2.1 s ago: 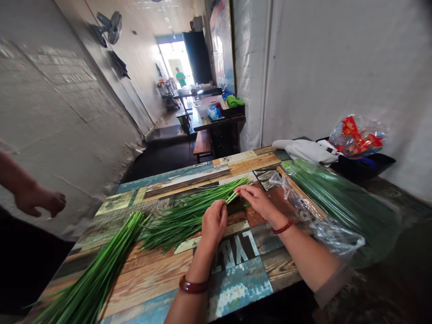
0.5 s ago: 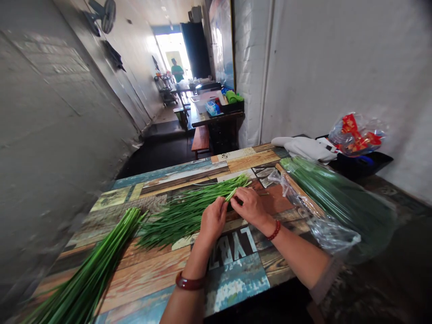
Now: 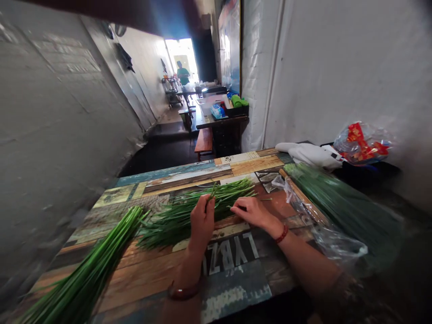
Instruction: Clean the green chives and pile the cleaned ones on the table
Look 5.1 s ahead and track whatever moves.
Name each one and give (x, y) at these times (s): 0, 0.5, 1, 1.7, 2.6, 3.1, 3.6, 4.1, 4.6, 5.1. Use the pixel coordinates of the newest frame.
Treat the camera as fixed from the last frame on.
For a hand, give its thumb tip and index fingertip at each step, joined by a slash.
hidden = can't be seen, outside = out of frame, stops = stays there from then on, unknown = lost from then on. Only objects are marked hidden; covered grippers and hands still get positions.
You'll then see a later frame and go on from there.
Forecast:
small bunch of green chives: (188, 214) (188, 218) (191, 226) (194, 224) (194, 225) stops
left hand: (213, 201)/(215, 203) (216, 202)/(218, 200) (222, 207)/(225, 208) (225, 209)/(228, 210) (224, 208)/(225, 211) (225, 212)/(226, 217) (227, 215)/(227, 221) (225, 214)/(222, 222) (224, 213)/(223, 219) (225, 214)/(225, 219)
right hand: (232, 209)/(234, 213) (232, 203)/(229, 203) (237, 199)/(234, 194) (235, 202)/(234, 204) (248, 188)/(247, 196) (236, 202)/(235, 202) (235, 206)/(234, 208) (238, 200)/(237, 204) (237, 200)/(236, 202) (234, 203)/(234, 205)

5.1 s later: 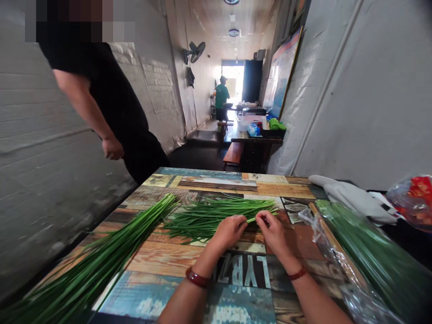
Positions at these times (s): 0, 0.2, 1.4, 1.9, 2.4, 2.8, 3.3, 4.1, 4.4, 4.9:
small bunch of green chives: (214, 226) (214, 224) (215, 225) (216, 225) (215, 224) (210, 222) (223, 228) (218, 223) (218, 221) (215, 220)
left hand: (246, 224)/(245, 229) (246, 223)/(245, 230) (248, 219)/(244, 228) (249, 220)/(245, 229) (246, 222)/(244, 225) (240, 214)/(238, 217) (256, 230)/(256, 232) (248, 215)/(250, 219) (247, 213)/(251, 213) (243, 212)/(246, 211)
right hand: (258, 217)/(257, 219) (258, 216)/(258, 215) (255, 217)/(256, 218) (257, 216)/(257, 213) (256, 217)/(253, 219) (280, 205)/(275, 203) (278, 215)/(272, 211) (270, 210)/(268, 210) (269, 211)/(266, 215) (274, 208)/(270, 212)

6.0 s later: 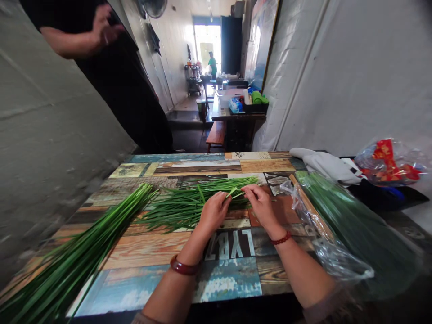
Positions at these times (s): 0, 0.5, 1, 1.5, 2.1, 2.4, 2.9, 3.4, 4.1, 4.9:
left hand: (230, 199)/(231, 203) (230, 199)/(230, 206) (228, 197)/(228, 204) (230, 199)/(231, 204) (229, 197)/(230, 201) (225, 195)/(226, 199) (227, 197)/(225, 199) (236, 210)/(235, 213) (231, 200)/(232, 201) (230, 199)/(227, 205)
right hand: (246, 191)/(242, 193) (242, 197)/(240, 201) (254, 187)/(252, 190) (245, 194)/(245, 196) (262, 183)/(257, 186) (251, 190)/(250, 192) (248, 191)/(243, 190) (245, 194)/(245, 193) (248, 189)/(247, 190) (256, 185)/(251, 193)

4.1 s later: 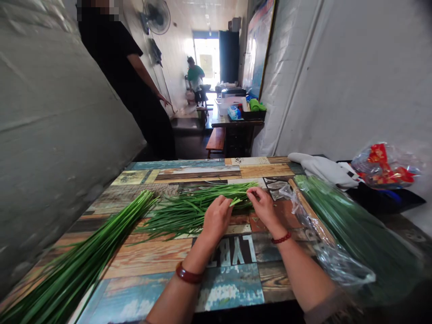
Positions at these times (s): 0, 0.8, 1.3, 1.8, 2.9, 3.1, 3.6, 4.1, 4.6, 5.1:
small bunch of green chives: (198, 217) (199, 214) (200, 214) (199, 213) (198, 218) (199, 219) (199, 215) (200, 214) (194, 216) (204, 186)
left hand: (231, 205)/(232, 207) (230, 204)/(228, 210) (231, 205)/(229, 208) (231, 204)/(228, 208) (230, 209)/(230, 212) (231, 211)/(232, 212) (228, 209)/(229, 208) (226, 207)/(228, 205) (219, 195)/(221, 200) (233, 147)/(231, 154)
right hand: (248, 194)/(247, 195) (256, 190)/(251, 197) (245, 197)/(243, 200) (246, 197)/(244, 199) (238, 206)/(237, 198) (236, 206)/(236, 206) (243, 199)/(243, 197) (233, 212)/(227, 199) (223, 230)/(218, 210) (223, 229)/(218, 208)

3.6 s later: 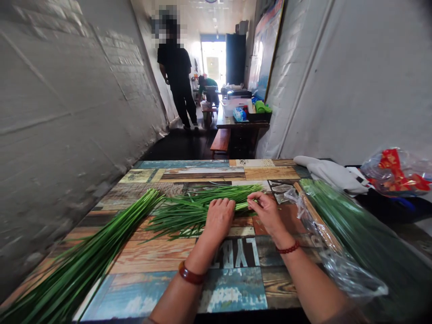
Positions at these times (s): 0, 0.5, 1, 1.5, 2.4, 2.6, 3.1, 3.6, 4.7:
small bunch of green chives: (203, 215) (204, 213) (199, 215) (211, 186) (77, 257) (75, 262) (80, 266) hidden hidden
left hand: (232, 210)/(233, 209) (230, 208)/(232, 206) (224, 196)/(226, 201) (241, 148)/(238, 155) (144, 205)/(139, 202) (136, 212)/(129, 207) (136, 225)/(126, 213) (139, 214)/(129, 207) (243, 218)/(242, 210)
right hand: (248, 201)/(248, 199) (237, 213)/(231, 200) (227, 231)/(222, 211) (227, 230)/(222, 209) (232, 221)/(230, 202) (232, 220)/(229, 202) (231, 220)/(229, 202) (231, 220)/(228, 202) (276, 181)/(271, 177)

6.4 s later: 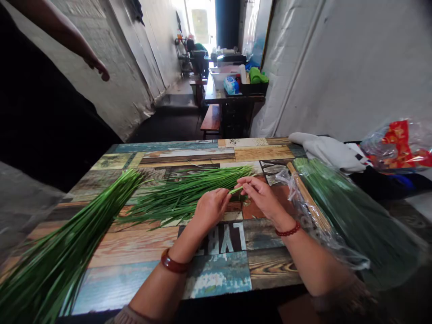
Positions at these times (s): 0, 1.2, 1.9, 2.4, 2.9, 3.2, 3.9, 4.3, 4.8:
small bunch of green chives: (191, 206) (183, 212) (185, 210) (182, 208) (184, 210) (185, 210) (177, 208) (178, 209) (188, 213)
left hand: (230, 196)/(227, 201) (221, 201)/(220, 204) (223, 198)/(222, 198) (221, 200)/(221, 196) (222, 201)/(222, 203) (223, 201)/(222, 203) (208, 191)/(210, 180) (207, 195)/(213, 183) (227, 211)/(226, 207)
right hand: (242, 187)/(237, 184) (237, 196)/(235, 194) (240, 188)/(239, 190) (235, 192)/(233, 195) (235, 193)/(233, 196) (238, 190)/(236, 194) (250, 185)/(245, 181) (240, 202)/(239, 208) (255, 179)/(251, 177)

